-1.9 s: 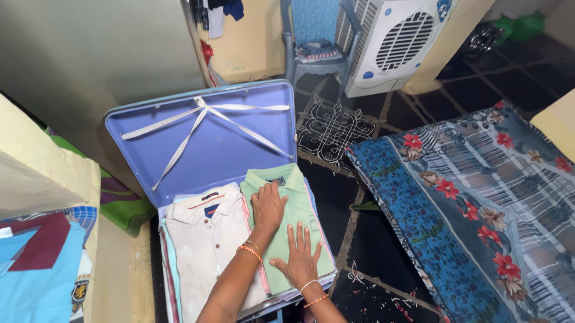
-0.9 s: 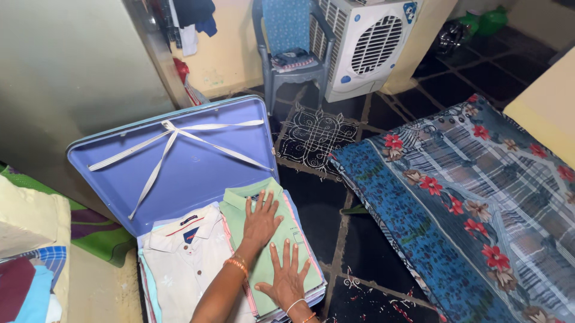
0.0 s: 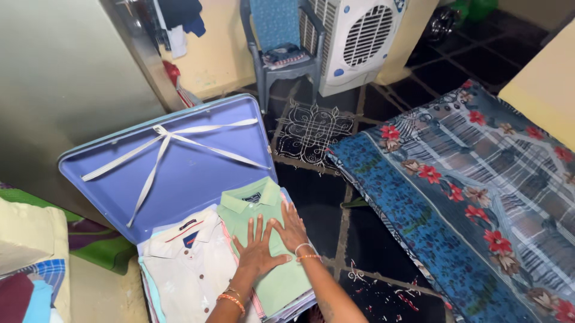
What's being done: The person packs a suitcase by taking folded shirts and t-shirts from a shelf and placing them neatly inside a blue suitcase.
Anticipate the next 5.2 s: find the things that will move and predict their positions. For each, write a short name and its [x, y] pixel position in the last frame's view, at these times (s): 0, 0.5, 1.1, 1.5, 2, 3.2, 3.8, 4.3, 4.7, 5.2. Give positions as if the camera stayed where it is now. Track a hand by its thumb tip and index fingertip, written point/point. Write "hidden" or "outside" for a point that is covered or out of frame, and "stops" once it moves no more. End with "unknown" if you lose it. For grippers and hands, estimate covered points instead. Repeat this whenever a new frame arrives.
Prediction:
left hand: [290, 263]/[270, 221] [296, 266]/[274, 223] [300, 268]/[276, 224] [300, 266]/[277, 223] [298, 271]/[276, 225] [293, 287]/[280, 235] [299, 281]/[284, 236] [267, 301]/[277, 269] [267, 289]/[274, 264] [273, 292]/[280, 264]
right hand: [272, 221]/[285, 203] [279, 204]/[288, 193] [283, 209]/[295, 198] [290, 208]/[293, 204] [310, 247]/[311, 244] [303, 263]/[323, 252] [321, 284]/[308, 278] [298, 295]/[297, 291] [296, 292]/[298, 292] [292, 282]/[289, 281]

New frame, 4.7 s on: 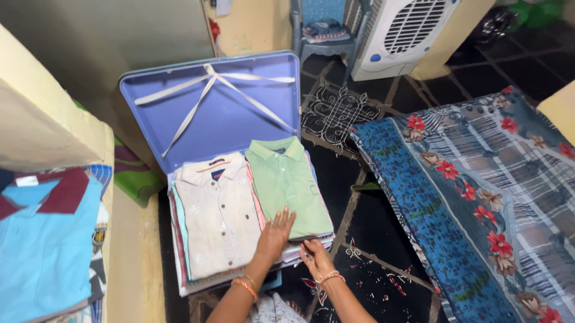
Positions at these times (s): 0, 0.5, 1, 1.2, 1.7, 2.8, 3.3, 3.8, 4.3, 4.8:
left hand: [282, 231]/[292, 210] [288, 232]/[298, 209] [290, 242]/[299, 218] [297, 250]/[302, 222] [305, 225]/[294, 200] [244, 233]/[215, 212] [241, 226]/[210, 204] [234, 225]/[202, 206] [204, 202]/[198, 189] [207, 183]/[198, 170]
right hand: [306, 240]/[308, 241] [304, 231]/[302, 230] [319, 239]/[319, 231] [322, 241]/[322, 232] [300, 216]/[303, 195] [196, 194]/[191, 173] [193, 192]/[194, 172] [187, 200]/[194, 175] [205, 184]/[208, 167] [212, 186]/[213, 169]

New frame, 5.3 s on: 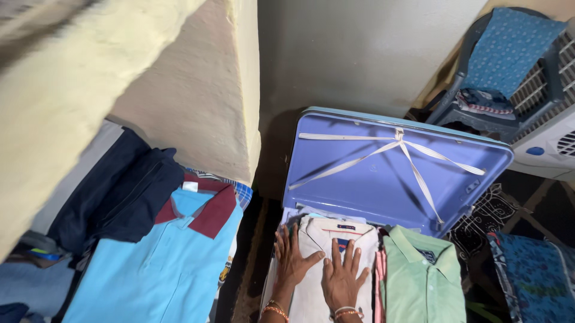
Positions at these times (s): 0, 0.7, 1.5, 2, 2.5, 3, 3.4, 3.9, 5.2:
left hand: [322, 251]/[291, 224] [296, 275]/[279, 257] outside/[274, 318] outside [442, 307]/[429, 280] [424, 296]/[413, 271] outside/[413, 308] outside/[411, 319] [136, 321]/[127, 310]
right hand: [327, 259]/[335, 240] [327, 263]/[337, 243] [325, 257]/[336, 235] [332, 310]/[340, 278] [425, 293]/[424, 271] [416, 310]/[418, 281] outside/[431, 294] outside/[429, 294] [419, 316]/[424, 287]

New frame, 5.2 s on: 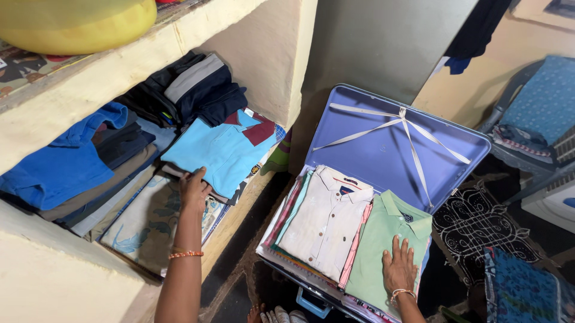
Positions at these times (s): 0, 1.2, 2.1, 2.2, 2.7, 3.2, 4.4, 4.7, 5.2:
light blue polo shirt with maroon collar: [218, 153] [243, 171] [349, 179] [345, 190] [323, 229] [324, 227] [329, 219] stops
left hand: [204, 169]/[198, 167] [234, 186]/[241, 188] [323, 163]/[332, 167] [314, 189]/[316, 186] [301, 213]/[303, 216] [312, 191]/[308, 184] [295, 230]/[287, 217] [327, 220]/[330, 203] [316, 236]/[316, 217]
right hand: [385, 252]/[397, 236] [283, 184]/[260, 192] [381, 190]/[376, 185] [372, 220]/[369, 214] [344, 252]/[353, 255] [361, 220]/[369, 211] [346, 257]/[356, 240] [329, 223]/[336, 207] [322, 231]/[335, 213]

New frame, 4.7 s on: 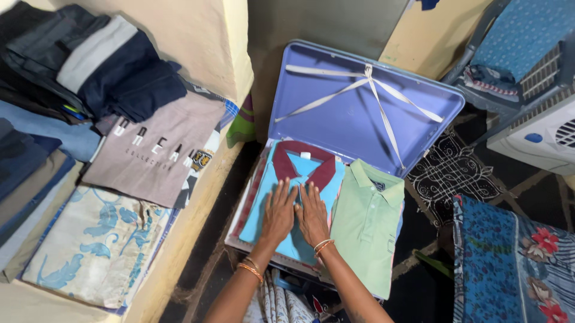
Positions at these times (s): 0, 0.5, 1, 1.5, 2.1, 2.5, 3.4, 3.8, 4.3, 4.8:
mauve-grey DREAM t-shirt: [155, 148] [155, 148] [155, 148] [160, 148] [163, 144] [161, 140] [299, 222] [366, 223] [365, 233] [370, 232]
left hand: [294, 203]/[295, 184] [284, 221]/[283, 201] [178, 209]/[173, 196] [130, 186]/[130, 183] [135, 167]/[139, 164] [106, 185]/[120, 171] [263, 180]/[276, 176] [334, 208]/[338, 207] [339, 241]/[330, 233] [341, 255]/[331, 229]
right hand: [296, 207]/[302, 186] [291, 214]/[303, 191] [291, 211]/[307, 192] [291, 212]/[307, 192] [209, 193]/[200, 191] [185, 145]/[181, 147] [326, 248]/[332, 230] [377, 262]/[381, 249] [390, 252]/[391, 244] [395, 254]/[392, 252]

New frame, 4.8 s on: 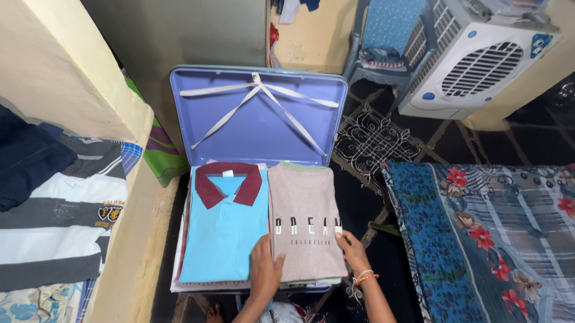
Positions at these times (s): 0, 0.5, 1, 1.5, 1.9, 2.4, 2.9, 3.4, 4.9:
left hand: [284, 255]/[268, 232] [319, 290]/[329, 271] [318, 280]/[323, 270] [320, 278]/[318, 277] [282, 203]/[269, 190] [279, 184]/[277, 178] [278, 191]/[266, 189] [284, 220]/[275, 223] [327, 195]/[322, 181]
right hand: [337, 236]/[336, 234] [327, 174]/[331, 175] [320, 171]/[321, 169] [329, 174]/[327, 171] [333, 196]/[331, 191] [331, 193]/[333, 178] [332, 196]/[334, 190] [335, 218]/[337, 220] [284, 256]/[308, 227]

